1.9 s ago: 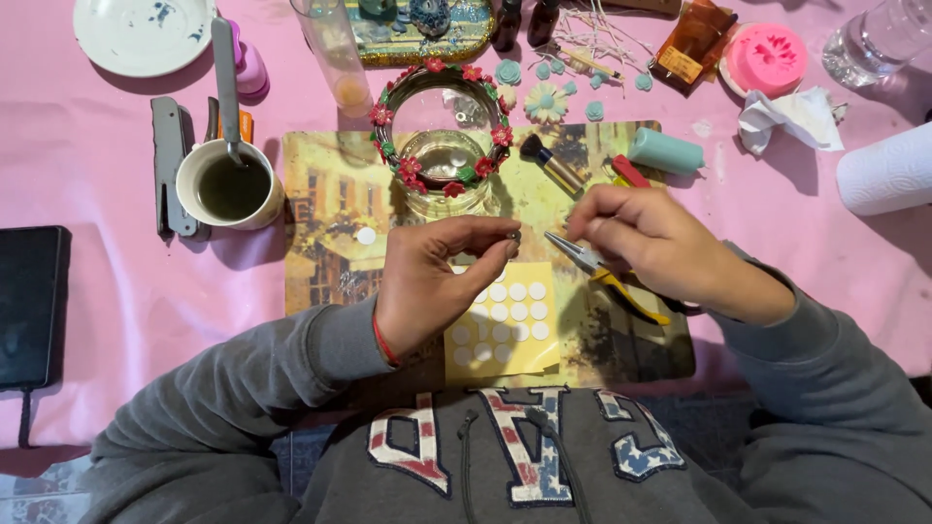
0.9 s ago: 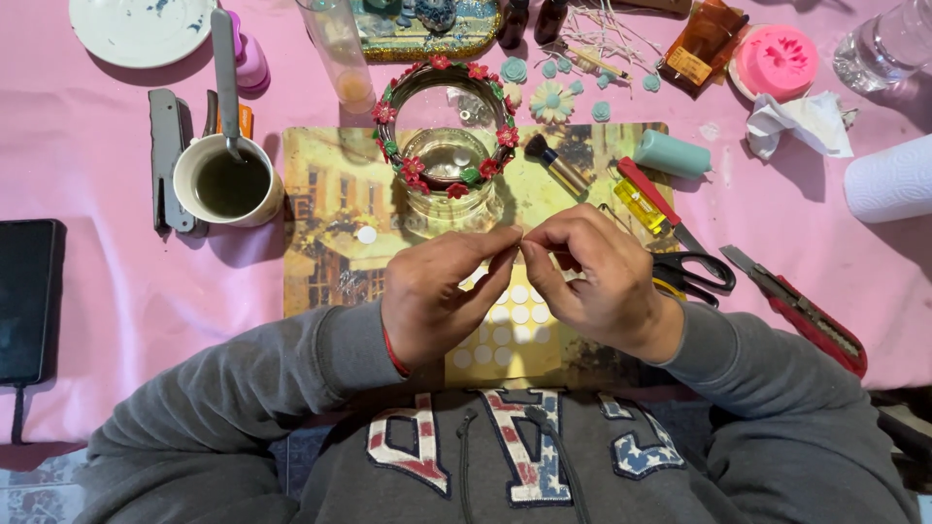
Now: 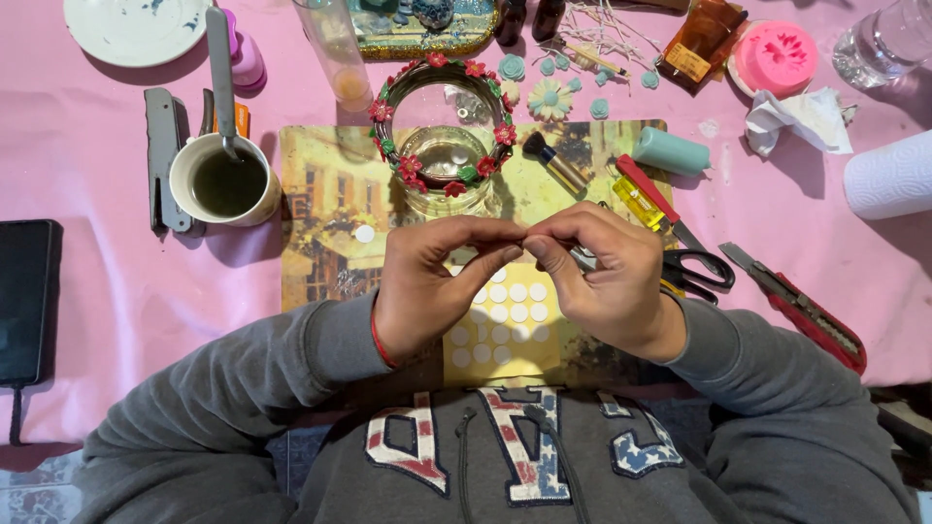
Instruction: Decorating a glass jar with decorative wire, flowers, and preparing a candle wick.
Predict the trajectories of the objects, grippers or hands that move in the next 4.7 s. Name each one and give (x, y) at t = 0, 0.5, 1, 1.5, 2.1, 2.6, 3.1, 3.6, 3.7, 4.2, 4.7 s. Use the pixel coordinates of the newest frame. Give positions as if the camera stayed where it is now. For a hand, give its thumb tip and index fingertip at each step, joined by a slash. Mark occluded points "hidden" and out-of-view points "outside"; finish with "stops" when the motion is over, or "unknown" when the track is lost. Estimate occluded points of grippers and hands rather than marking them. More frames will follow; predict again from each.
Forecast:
white candle wick string: hidden (531, 241) (542, 245) (551, 253) (544, 253) (539, 242) (546, 245) (521, 245) (518, 245) (521, 249) (507, 255)
left hand: (517, 249)/(524, 229) (513, 251)/(518, 231) (512, 254)/(518, 233) (516, 259)/(524, 239) (520, 262)/(526, 241) (511, 254)/(518, 231) (517, 254)/(522, 230) (517, 244)/(521, 226) (513, 237)/(515, 220) (508, 241)/(503, 251) (488, 248)/(484, 261)
right hand: (530, 229)/(530, 239) (532, 240)/(526, 233) (535, 247)/(550, 231) (529, 248)/(544, 229) (536, 247)/(542, 227) (524, 240)/(534, 234) (530, 238)/(531, 244) (529, 239)/(531, 241) (526, 239)/(527, 239) (510, 252)/(504, 235) (532, 247)/(526, 243)

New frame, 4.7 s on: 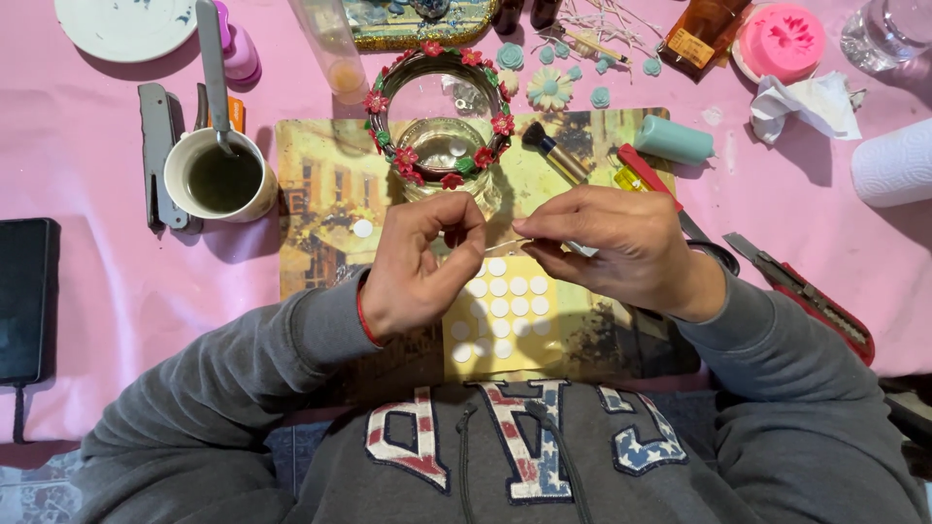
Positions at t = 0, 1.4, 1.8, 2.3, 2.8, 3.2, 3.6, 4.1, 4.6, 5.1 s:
white candle wick string: (504, 246) hidden hidden hidden (520, 260) (515, 264) (510, 269) (503, 275) (498, 280) (501, 267)
small metal wick tab: hidden hidden hidden hidden hidden hidden hidden hidden (520, 261) (525, 236)
left hand: (485, 239)/(481, 252) (516, 266)/(518, 252) (513, 266)/(525, 243) (515, 263)/(520, 246) (515, 268)/(521, 245) (517, 269)/(519, 246) (515, 269)/(514, 253) (507, 265)/(515, 256) (514, 258)/(520, 251) (512, 246)/(520, 241)
right hand: (530, 238)/(523, 233) (526, 246)/(520, 246) (524, 249)/(516, 249) (523, 247)/(515, 248) (526, 249)/(518, 248) (522, 248)/(514, 250) (521, 241)/(512, 247) (531, 244)/(524, 249) (538, 241)/(526, 236) (626, 298)/(631, 241)

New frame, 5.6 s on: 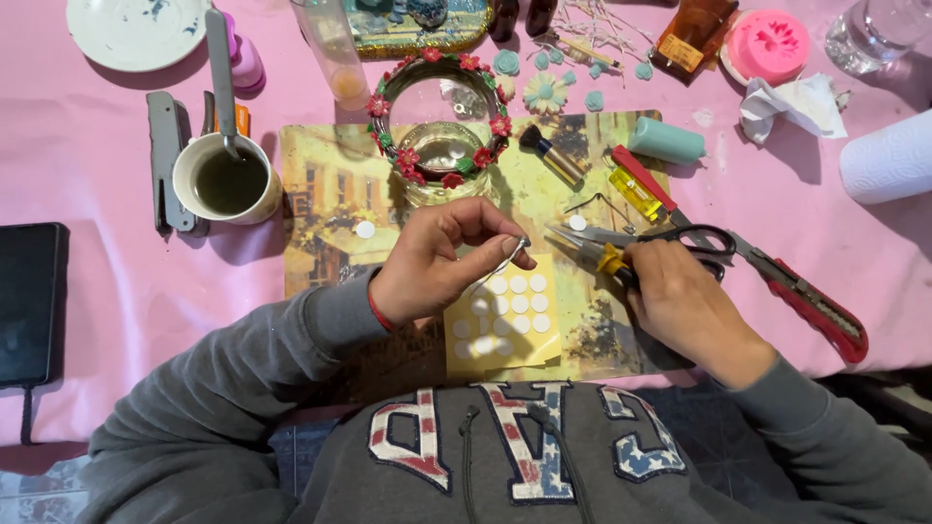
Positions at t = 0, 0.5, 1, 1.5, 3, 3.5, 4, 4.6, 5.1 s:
yellow-handled needle-nose pliers: (609, 259) (603, 359) (565, 340) (569, 331) (549, 334) (545, 344) (541, 337) (541, 342) (566, 350)
white candle wick string: (498, 271) (494, 265) (491, 299) (511, 269) (497, 278) (507, 305) (525, 290) (529, 302) hidden
small metal wick tab: (523, 243) (519, 236) (528, 260) (520, 265) (520, 268) (522, 286) (518, 264) (524, 281) (515, 279)
left hand: (508, 251)/(513, 245) (506, 241)/(507, 247) (514, 265)/(514, 266) (503, 266)/(508, 268) (505, 271)/(511, 272) (515, 281)/(510, 284) (517, 279)/(509, 282) (516, 286)/(508, 284) (506, 286)/(506, 289)
right hand: (630, 280)/(630, 250) (616, 385)/(587, 389) (580, 367)/(576, 393) (576, 351)/(571, 383) (575, 345)/(555, 386) (568, 367)/(554, 398) (566, 354)/(552, 395) (565, 358)/(551, 394) (596, 360)/(590, 404)

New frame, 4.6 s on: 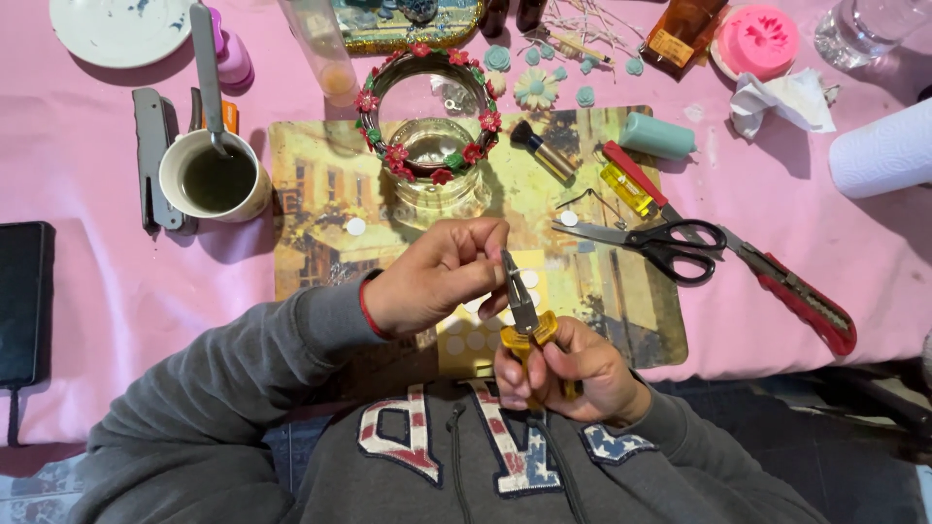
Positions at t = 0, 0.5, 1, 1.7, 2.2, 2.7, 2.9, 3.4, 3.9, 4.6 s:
glass jar with wire and red flower rim: (431, 137) (431, 137) (431, 137) (431, 137) (431, 137) (431, 137) (431, 137) (438, 151) (474, 183) (481, 191)
yellow-handled needle-nose pliers: (529, 330) (554, 339) (566, 332) (593, 302) (584, 268) (594, 278) stops
white candle wick string: (515, 290) hidden hidden (531, 221) (549, 237) (495, 195) (476, 184) (435, 163) (474, 207) hidden
small metal wick tab: (511, 269) (501, 267) (494, 271) (503, 249) (513, 254) (479, 222) (466, 211) (434, 182) (476, 225) hidden
left hand: (503, 274)/(495, 272) (493, 274)/(493, 277) (478, 264)/(477, 272) (491, 251)/(497, 258) (507, 258)/(507, 265) (461, 239)/(462, 249) (368, 187)/(341, 194) (449, 225)/(391, 98) (472, 243)/(445, 126) (476, 247)/(449, 131)
right hand: (552, 345)/(539, 381) (582, 347)/(578, 391) (600, 325)/(595, 380) (596, 332)/(605, 317) (555, 299)/(565, 243) (509, 181)/(508, 173) (461, 129)/(452, 122) (447, 157)/(436, 149) (493, 194)/(482, 193) (496, 193)/(509, 200)

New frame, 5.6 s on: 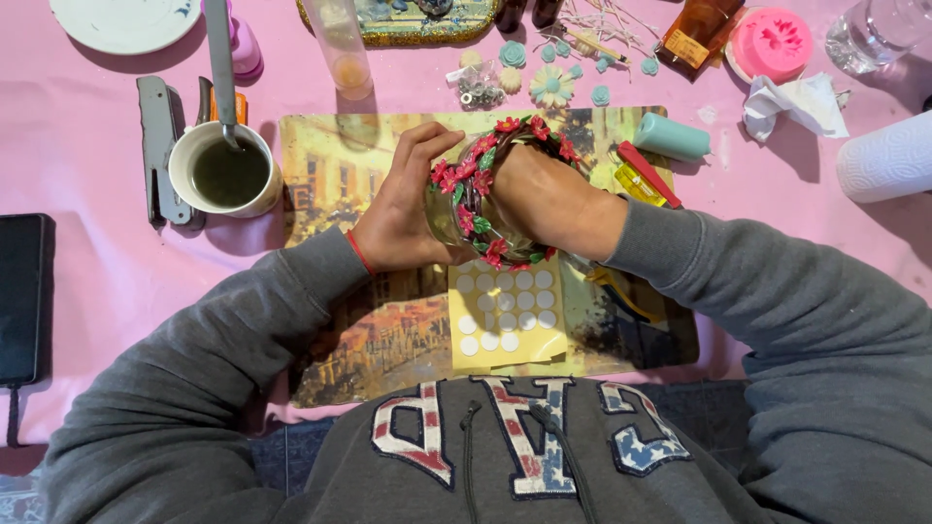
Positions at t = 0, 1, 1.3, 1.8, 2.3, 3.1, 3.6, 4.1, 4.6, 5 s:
glass jar with wire and red flower rim: (491, 195) (493, 196) (491, 195) (493, 195) (488, 191) (490, 192) (489, 191) (492, 189) (482, 186) (476, 182)
left hand: (482, 249)/(463, 130) (486, 249)/(465, 130) (483, 251)/(462, 129) (485, 250)/(463, 130) (481, 248)/(460, 128) (479, 253)/(460, 130) (480, 248)/(458, 130) (477, 246)/(454, 129) (476, 258)/(457, 131) (440, 249)/(423, 103)
right hand: (494, 202)/(495, 194) (478, 190)/(493, 193) (485, 192)/(489, 191) (479, 191)/(493, 197) (504, 203)/(512, 204) (480, 210)/(494, 198) (483, 207)/(491, 203) (487, 204)/(498, 204) (514, 170)/(503, 176) (548, 148)/(551, 138)

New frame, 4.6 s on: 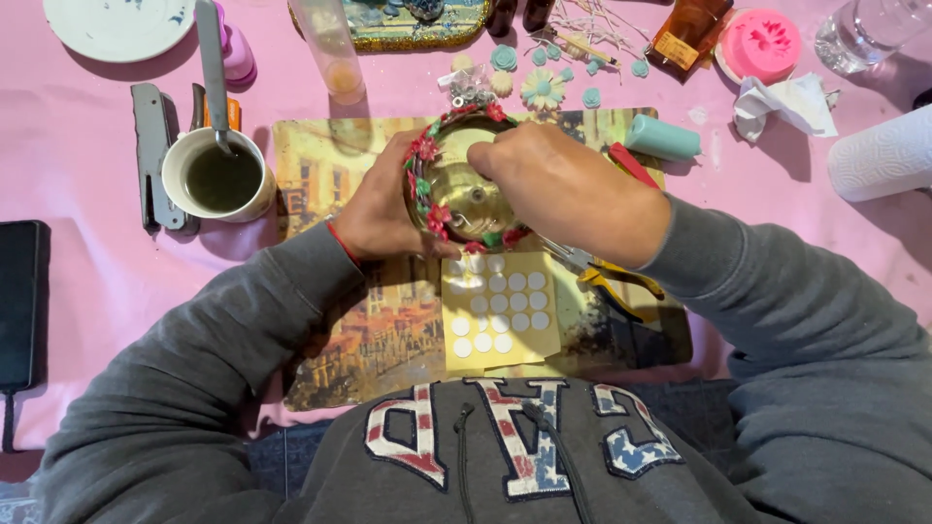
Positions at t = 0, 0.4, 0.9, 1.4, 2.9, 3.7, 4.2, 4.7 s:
glass jar with wire and red flower rim: (470, 185) (464, 181) (456, 171) stops
left hand: (465, 257)/(445, 130) (431, 248)/(411, 103) (300, 159)/(356, 85) (315, 143)/(385, 119) (462, 303)/(451, 278) (464, 308)/(460, 276) (466, 337)/(483, 291) (488, 329)/(493, 288)
right hand: (501, 169)/(490, 174) (532, 145)/(534, 135) (492, 159)/(450, 174) (492, 178)/(475, 199) (608, 197)/(595, 182) (563, 198)/(562, 188) (521, 286)/(523, 245) (520, 280)/(530, 253)

